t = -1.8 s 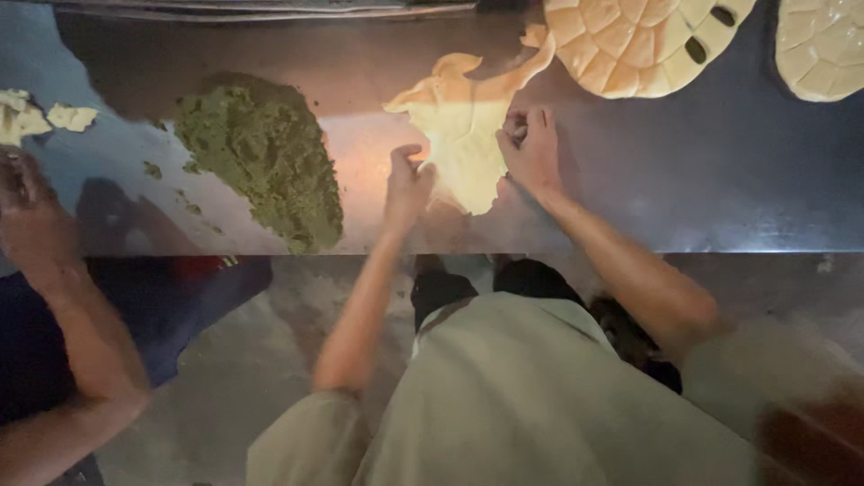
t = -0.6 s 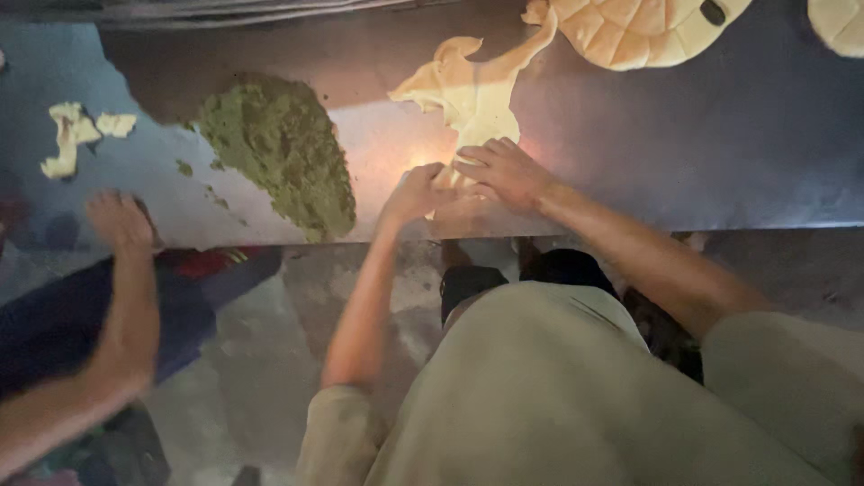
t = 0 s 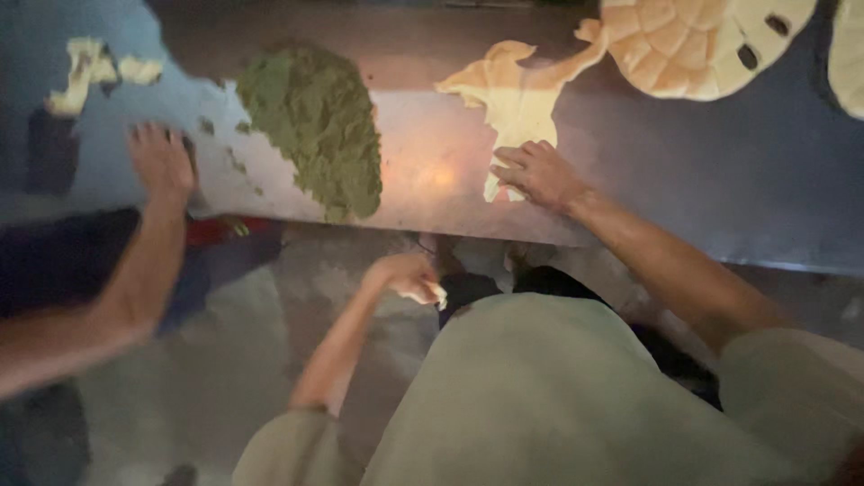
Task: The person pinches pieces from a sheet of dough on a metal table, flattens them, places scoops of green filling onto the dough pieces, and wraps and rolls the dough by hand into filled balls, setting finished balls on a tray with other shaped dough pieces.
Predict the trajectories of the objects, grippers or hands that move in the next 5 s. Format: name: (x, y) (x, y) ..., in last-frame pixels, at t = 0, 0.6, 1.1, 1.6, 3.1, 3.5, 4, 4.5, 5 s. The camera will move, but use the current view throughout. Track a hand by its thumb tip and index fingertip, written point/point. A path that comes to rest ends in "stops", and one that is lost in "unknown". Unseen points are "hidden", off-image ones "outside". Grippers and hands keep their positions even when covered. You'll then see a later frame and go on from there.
small dough piece for a filled ball: (435, 293) (481, 166) (479, 168) (435, 132) (405, 193) (357, 232) (340, 198) (333, 193) (341, 178)
pinch of green filling: hidden hidden hidden hidden hidden hidden hidden (374, 114) (364, 96)
left hand: (433, 296)/(429, 285) (467, 172)/(449, 144) (458, 151)/(469, 137) (439, 137)/(424, 105) (394, 191)/(403, 176) (344, 219)/(356, 215) (320, 164)/(344, 184) (326, 191)/(328, 177) (305, 159)/(332, 161)
right hand: (512, 187)/(496, 171) (493, 168)/(482, 158) (504, 198)/(485, 185) (464, 163)/(456, 147) (414, 178)/(391, 168) (365, 170)/(360, 155) (363, 147)/(357, 127) (376, 111)/(374, 105) (370, 106)/(363, 87)

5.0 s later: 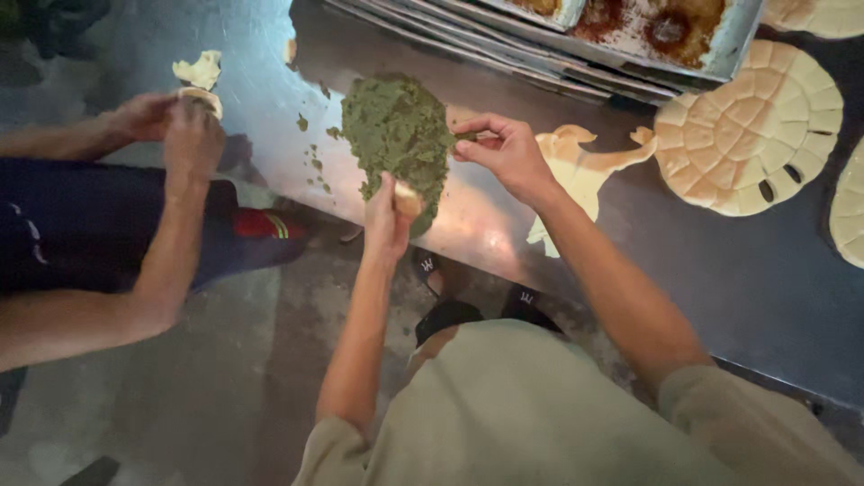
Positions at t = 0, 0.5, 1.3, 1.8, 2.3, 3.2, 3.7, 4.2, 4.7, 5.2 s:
small dough piece for a filled ball: (406, 200) (379, 214) (387, 183) (509, 171) (508, 221) (493, 166) (602, 221) (605, 266) (603, 260) (665, 270)
pinch of green filling: (459, 138) (434, 104) (437, 96) (508, 175) (509, 221) (493, 170) hidden hidden hidden hidden
left hand: (383, 176)/(403, 184) (380, 180)/(389, 201) (383, 177)/(387, 170) (484, 171)/(500, 155) (500, 220)/(500, 206) (481, 174)/(482, 152) (589, 224)/(598, 203) (603, 260)/(610, 253) (592, 261)/(602, 235) (517, 231)/(525, 217)
right hand: (463, 146)/(459, 131) (431, 110)/(428, 92) (431, 108)/(432, 86) (514, 174)/(521, 148) (540, 197)/(534, 187) (496, 176)/(496, 154) (611, 230)/(613, 216) (606, 264)/(611, 254) (608, 271)/(605, 257) (669, 278)/(671, 265)

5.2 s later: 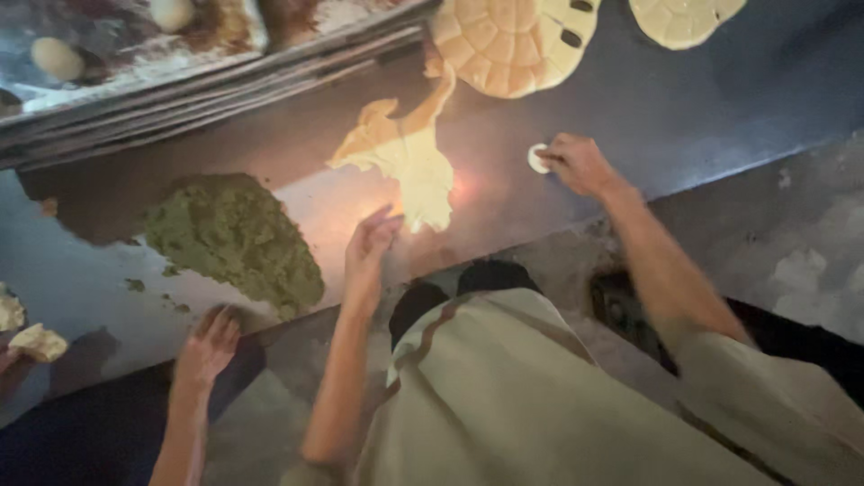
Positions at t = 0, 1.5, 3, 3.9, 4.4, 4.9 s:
small dough piece for a filled ball: (540, 158) hidden (507, 154) (346, 182) hidden hidden
left hand: (386, 232)/(387, 211) (375, 276)/(373, 266) (373, 283)/(371, 273) (336, 184)/(337, 153) (261, 286)/(250, 260) (287, 293)/(292, 275)
right hand: (547, 162)/(541, 150) (507, 169)/(501, 155) (497, 166)/(493, 147) (377, 179)/(366, 154) unknown

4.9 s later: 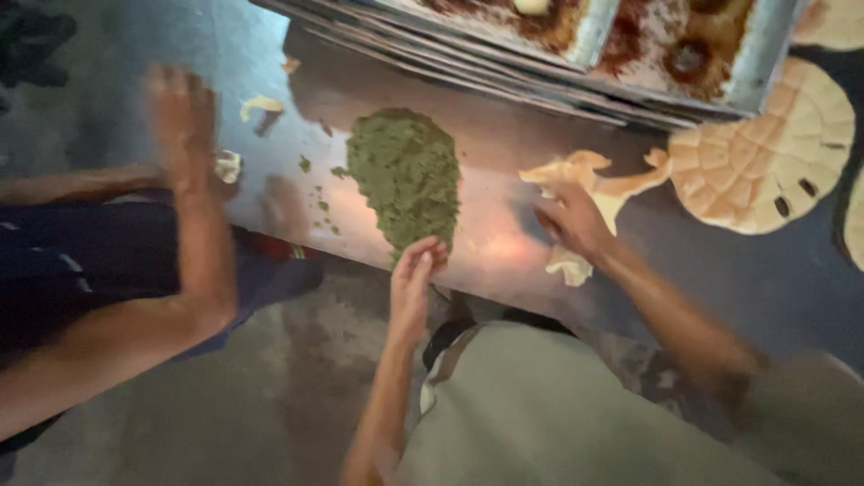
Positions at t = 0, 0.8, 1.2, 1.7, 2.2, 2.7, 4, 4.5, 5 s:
torn irregular dough sheet: (594, 190) (582, 207) (578, 213) (583, 205) (583, 205) (582, 194) (579, 203) stops
left hand: (427, 258)/(436, 245) (541, 178)/(524, 151) (552, 190)/(545, 182) (524, 205)/(520, 205) (526, 220)/(526, 218) (574, 232)/(561, 222) (641, 231)/(653, 210) (828, 160)/(852, 126) (846, 134)/outside
right hand: (544, 203)/(538, 193) (602, 202)/(598, 190) (557, 199)/(560, 178) (647, 232)/(653, 227) (649, 161)/(667, 151) (592, 237)/(603, 229) (733, 310)/(756, 306) outside outside

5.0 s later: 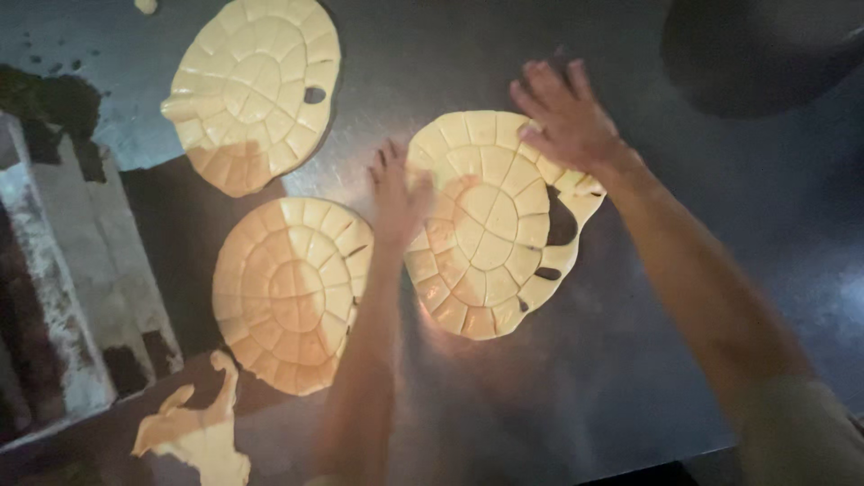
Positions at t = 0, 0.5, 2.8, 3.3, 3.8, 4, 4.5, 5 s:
round scored dough sheet: (489, 223) (485, 232) outside outside outside outside outside hidden
ragged dough strip: hidden hidden hidden (464, 375) (553, 279) (532, 303) (361, 463) (332, 444)
left hand: (424, 174)/(402, 145) (453, 230)/(439, 187) outside outside outside/(308, 456) (342, 461)/(353, 410) (349, 389)/(396, 383) (313, 407)/(286, 377)
right hand: (519, 131)/(521, 83) (498, 204)/(495, 175) unknown

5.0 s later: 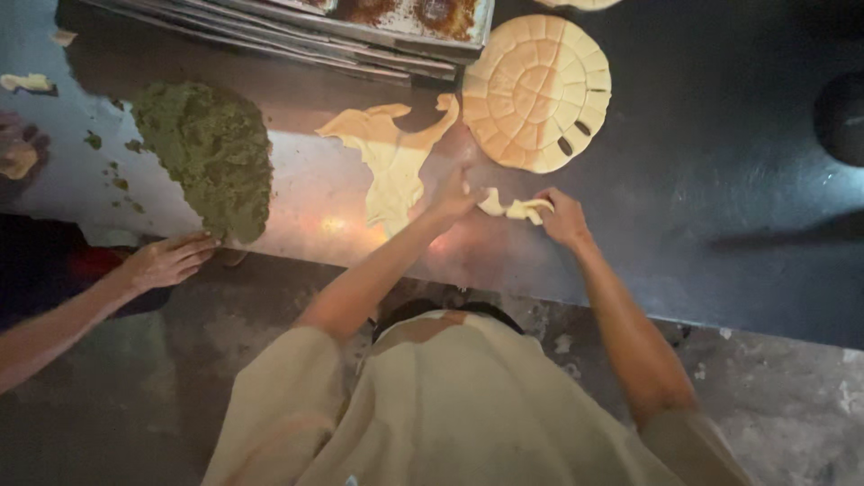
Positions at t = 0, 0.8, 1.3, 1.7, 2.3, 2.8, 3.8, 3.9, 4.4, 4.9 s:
ragged dough strip: (513, 208) (537, 211) (509, 208) (475, 196) (458, 192) stops
small dough piece for a filled ball: hidden hidden hidden (585, 249) (413, 230) (272, 280) (246, 250) (236, 245) (237, 249) (278, 233)
pinch of green filling: hidden hidden hidden hidden hidden hidden (303, 174) (295, 182) (312, 160) (329, 191)
left hand: (494, 183)/(479, 152) (536, 222)/(532, 206) (489, 178)/(492, 164) (523, 230)/(525, 217) (405, 210)/(418, 205) (279, 273)/(281, 265) (220, 237)/(248, 239) (213, 242)/(238, 236) (223, 243)/(241, 236) (261, 214)/(276, 226)
right hand: (533, 201)/(536, 192) (566, 203)/(555, 194) (548, 211)/(550, 186) (577, 251)/(574, 244) (443, 227)/(438, 211) (250, 185)/(244, 150) (314, 179)/(298, 168) (310, 185)/(287, 173) (313, 159)/(310, 153) (335, 184)/(335, 183)

